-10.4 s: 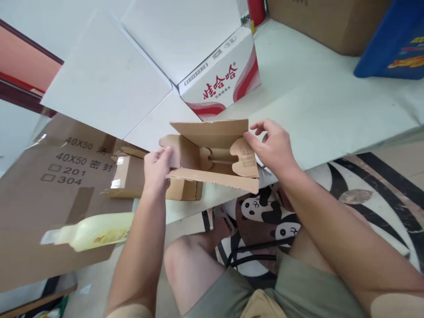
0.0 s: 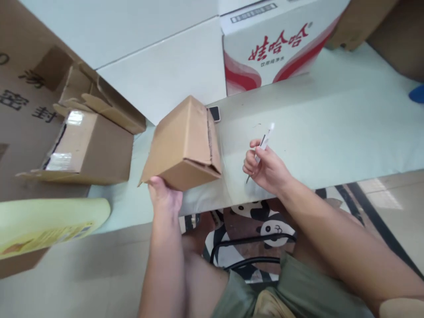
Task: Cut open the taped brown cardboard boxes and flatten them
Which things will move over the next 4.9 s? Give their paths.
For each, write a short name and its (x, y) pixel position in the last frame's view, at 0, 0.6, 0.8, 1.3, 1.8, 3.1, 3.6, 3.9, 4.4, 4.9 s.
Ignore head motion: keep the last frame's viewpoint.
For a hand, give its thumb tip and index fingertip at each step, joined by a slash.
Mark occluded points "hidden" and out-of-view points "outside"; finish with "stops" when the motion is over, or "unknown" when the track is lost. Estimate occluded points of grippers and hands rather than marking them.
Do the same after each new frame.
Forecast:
taped brown cardboard box: (184, 146) (214, 156) (214, 158) (214, 160) (220, 156) (220, 158) (220, 155) (218, 154) (213, 148) (211, 148)
white utility knife: (261, 149) (310, 148) (304, 147) (316, 145) (308, 151) (299, 148) (292, 151) (288, 158) (311, 142) (278, 152)
left hand: (159, 177)/(171, 159) (166, 171)/(190, 157) (169, 171)/(191, 156) (158, 172)/(186, 159) (171, 175)/(194, 159) (178, 175)/(192, 159) (183, 177)/(193, 158) (179, 176)/(191, 158) (179, 170)/(186, 156) (171, 174)/(177, 153)
right hand: (253, 147)/(256, 153) (310, 128)/(281, 143) (285, 139)/(276, 144) (299, 130)/(286, 134) (286, 138)/(279, 135) (283, 136)/(270, 135) (274, 142)/(263, 139) (270, 149)/(258, 142) (285, 148)/(286, 143) (255, 173)/(251, 181)

